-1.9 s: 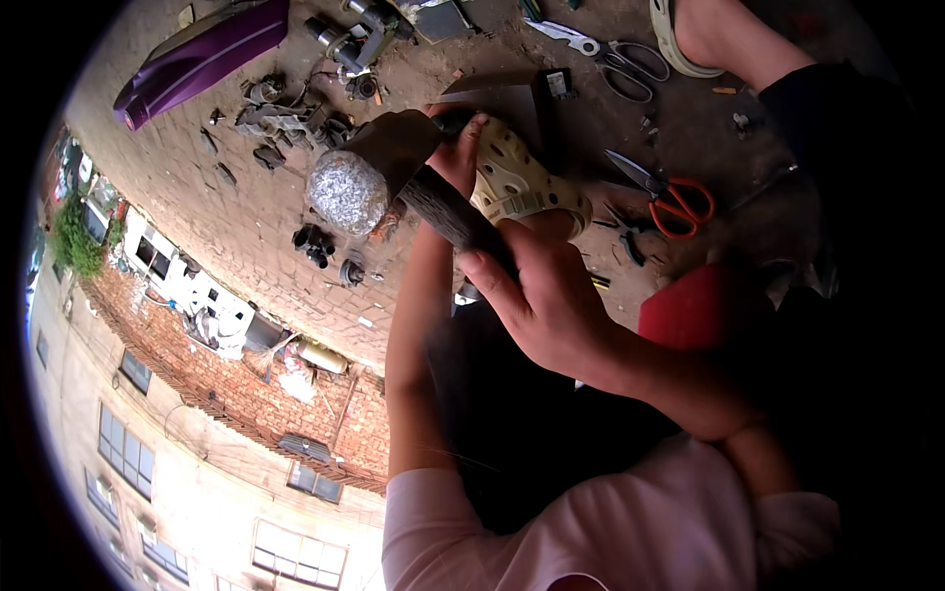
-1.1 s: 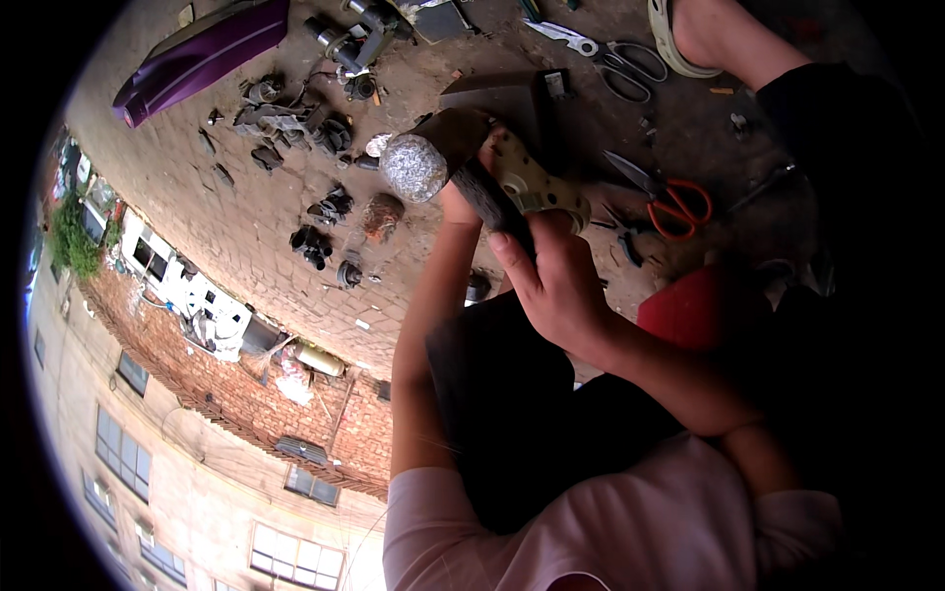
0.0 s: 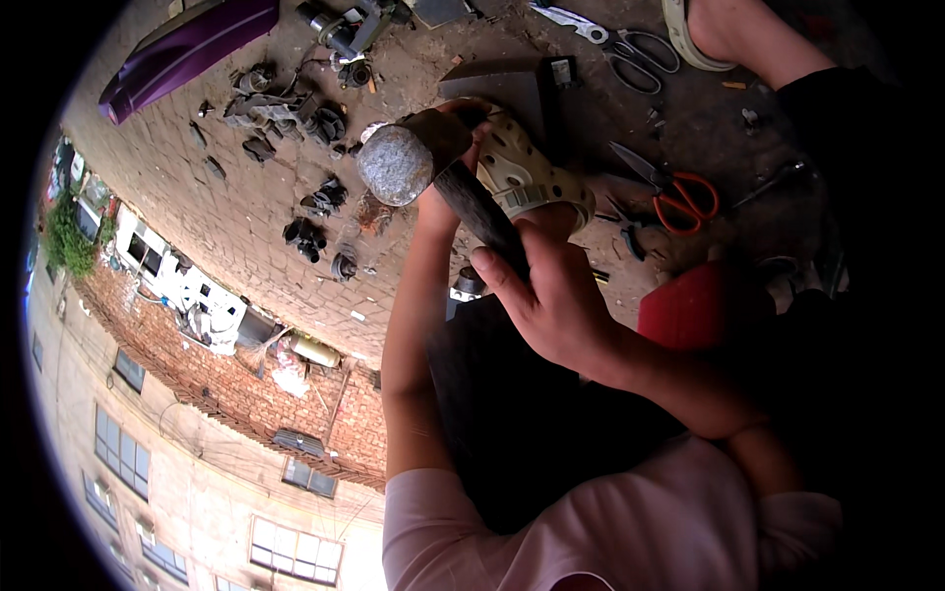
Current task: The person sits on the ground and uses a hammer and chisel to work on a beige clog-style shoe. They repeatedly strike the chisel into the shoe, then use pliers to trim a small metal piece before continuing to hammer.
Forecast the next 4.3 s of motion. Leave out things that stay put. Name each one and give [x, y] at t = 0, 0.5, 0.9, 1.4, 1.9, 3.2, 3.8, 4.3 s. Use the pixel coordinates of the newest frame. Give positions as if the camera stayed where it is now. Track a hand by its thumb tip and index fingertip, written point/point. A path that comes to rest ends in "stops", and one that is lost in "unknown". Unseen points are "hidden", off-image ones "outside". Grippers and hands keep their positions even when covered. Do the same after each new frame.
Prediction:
steel club hammer with dark handle: [446, 173] [420, 187] [442, 226] [444, 285] [448, 273] [476, 243] [492, 219] [491, 221]
chisel with green and black handle: [470, 117] [471, 132] [479, 138] [482, 136] [478, 141] [484, 147] [495, 134] [491, 135]
left hand: [487, 125]/[477, 108] [496, 131]/[486, 114] [493, 137]/[492, 120] [498, 132]/[493, 118] [498, 133]/[492, 117] [501, 148]/[493, 120] stops
right hand: [476, 260]/[507, 265] [476, 280]/[499, 275] [490, 311]/[529, 307] [503, 344]/[534, 323] [507, 322]/[535, 298] [518, 298]/[535, 288] [532, 269]/[553, 258] [527, 278]/[543, 275]

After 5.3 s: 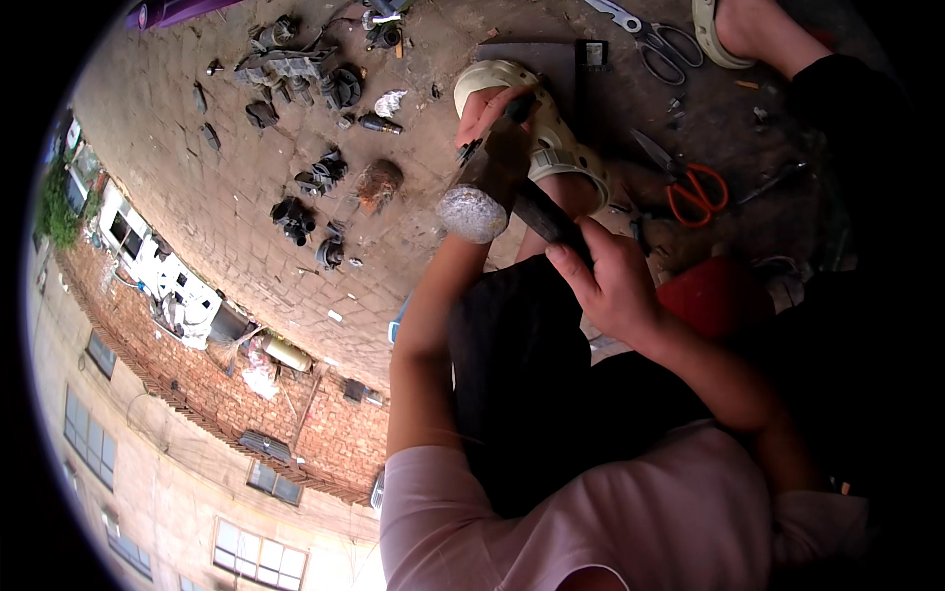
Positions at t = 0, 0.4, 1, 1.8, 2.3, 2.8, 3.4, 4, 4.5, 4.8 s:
steel club hammer with dark handle: [515, 192] [526, 172] [520, 186] [521, 178] [560, 153] [523, 193] [524, 211] [519, 189] [529, 172] [532, 170]
chisel with green and black handle: [517, 109] [518, 107] [520, 103] [521, 106] [522, 108] [514, 107] [521, 106] [512, 102] [522, 95] [523, 90]
right hand: [553, 250]/[565, 248] [558, 227]/[585, 212] [559, 242]/[574, 228] [559, 234]/[567, 219] [586, 208]/[606, 202] [563, 241]/[580, 234] [566, 246]/[587, 227] [559, 242]/[577, 233] [567, 229]/[566, 206] [567, 225]/[568, 209]

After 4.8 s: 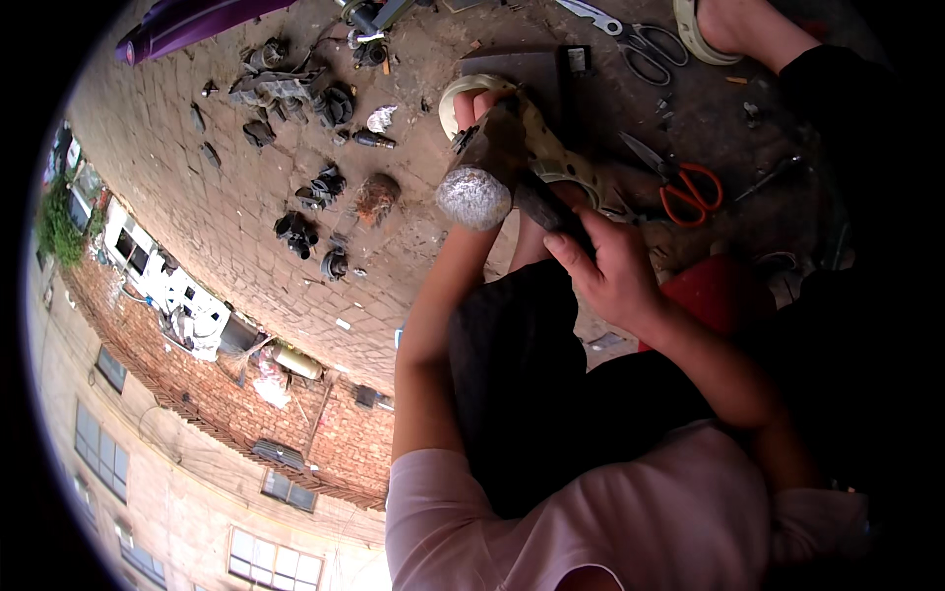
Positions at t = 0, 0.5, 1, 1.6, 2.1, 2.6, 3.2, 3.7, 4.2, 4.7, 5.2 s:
steel club hammer with dark handle: [515, 183] [521, 165] [513, 174] [500, 206] [488, 238] [474, 247] [491, 206] [489, 202] [497, 197] stops
chisel with green and black handle: [506, 102] [485, 99] [485, 100] [498, 113] [502, 114] [492, 116] [506, 115] [490, 115] stops
right hand: [551, 237]/[553, 219] [552, 227]/[555, 203] [547, 229]/[551, 212] [541, 261]/[566, 237] [538, 275]/[559, 250] [517, 294]/[547, 275] [530, 267]/[553, 259] [532, 267]/[552, 257] [534, 259]/[552, 252] stops

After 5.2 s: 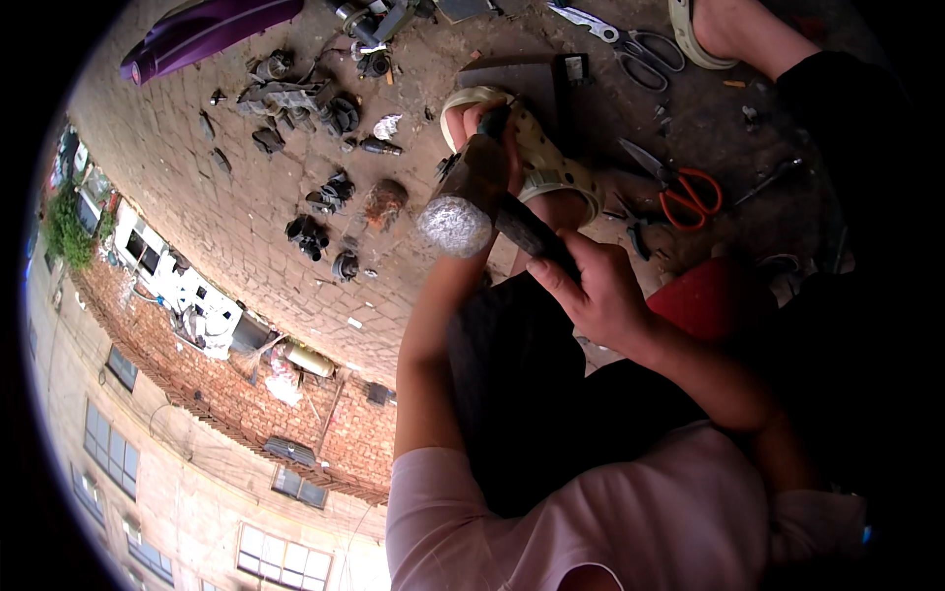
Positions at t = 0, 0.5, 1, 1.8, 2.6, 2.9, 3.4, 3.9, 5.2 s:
steel club hammer with dark handle: [498, 205] [497, 214] [503, 199] [502, 194] [504, 193] [505, 192] [506, 195] [498, 201] [500, 226]
right hand: [531, 267]/[552, 264] [529, 274]/[558, 265] [536, 261]/[559, 249] [532, 255]/[559, 259] [533, 253]/[560, 259] [533, 252]/[559, 258] [539, 254]/[555, 256] [538, 256]/[551, 229] [535, 280]/[549, 257]

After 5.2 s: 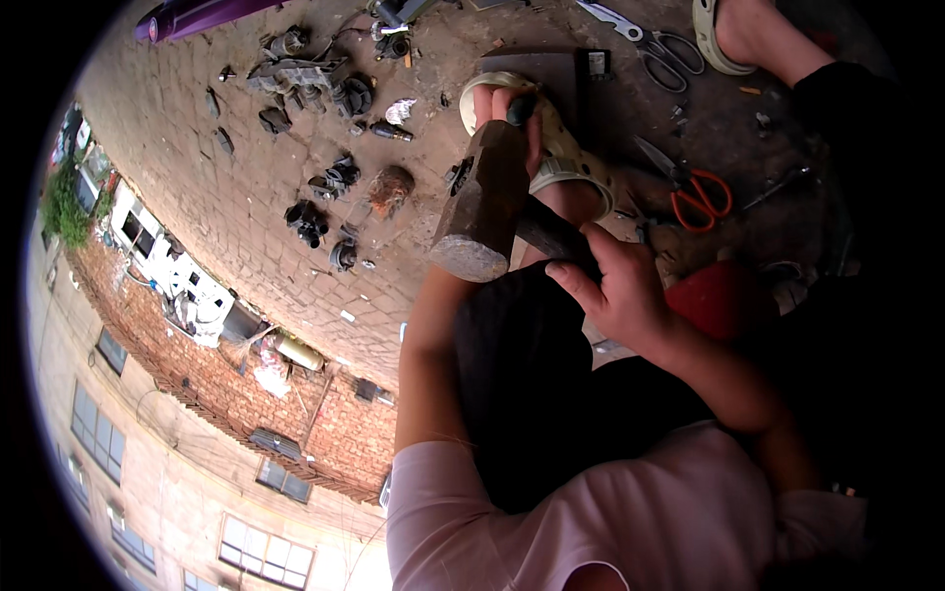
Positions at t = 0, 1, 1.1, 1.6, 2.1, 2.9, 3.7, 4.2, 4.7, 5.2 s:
steel club hammer with dark handle: [518, 211] [513, 190] [521, 181] [535, 171] [521, 178] [497, 208] [508, 202] [517, 186] [511, 193] [534, 163]
right hand: [553, 267]/[566, 246] [549, 252]/[568, 250] [554, 244]/[568, 242] [564, 231]/[583, 219] [553, 243]/[577, 246] [538, 271]/[573, 262] [551, 265]/[567, 253] [549, 257]/[575, 249] [549, 260]/[575, 252] [558, 237]/[570, 239]

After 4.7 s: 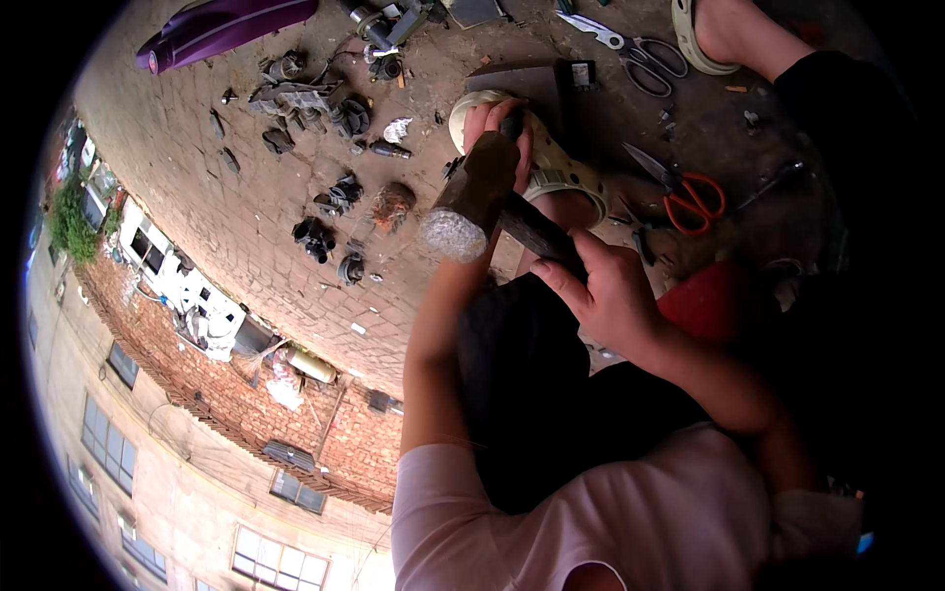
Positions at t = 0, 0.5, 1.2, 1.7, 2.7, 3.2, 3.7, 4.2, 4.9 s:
steel club hammer with dark handle: [501, 205] [521, 176] [511, 187] [520, 166] [493, 192] [492, 203] [504, 179] [502, 177] [522, 166]
chisel with green and black handle: [511, 124] [496, 116] [501, 113] [503, 114] [508, 116] [504, 113] [503, 111] [496, 112] hidden
left hand: [530, 119]/[525, 102] [521, 127]/[506, 105] [521, 116]/[508, 96] [526, 128]/[521, 106] [528, 115]/[519, 103] [524, 110]/[515, 98] [522, 113]/[513, 101] [519, 114]/[511, 103] [540, 111]/[533, 100]
right hand: [538, 268]/[565, 259] [546, 246]/[560, 247] [538, 255]/[557, 262] [550, 225]/[564, 219] [538, 259]/[559, 261] [534, 267]/[569, 260] [548, 244]/[556, 238] [542, 244]/[563, 253] [552, 228]/[574, 222]

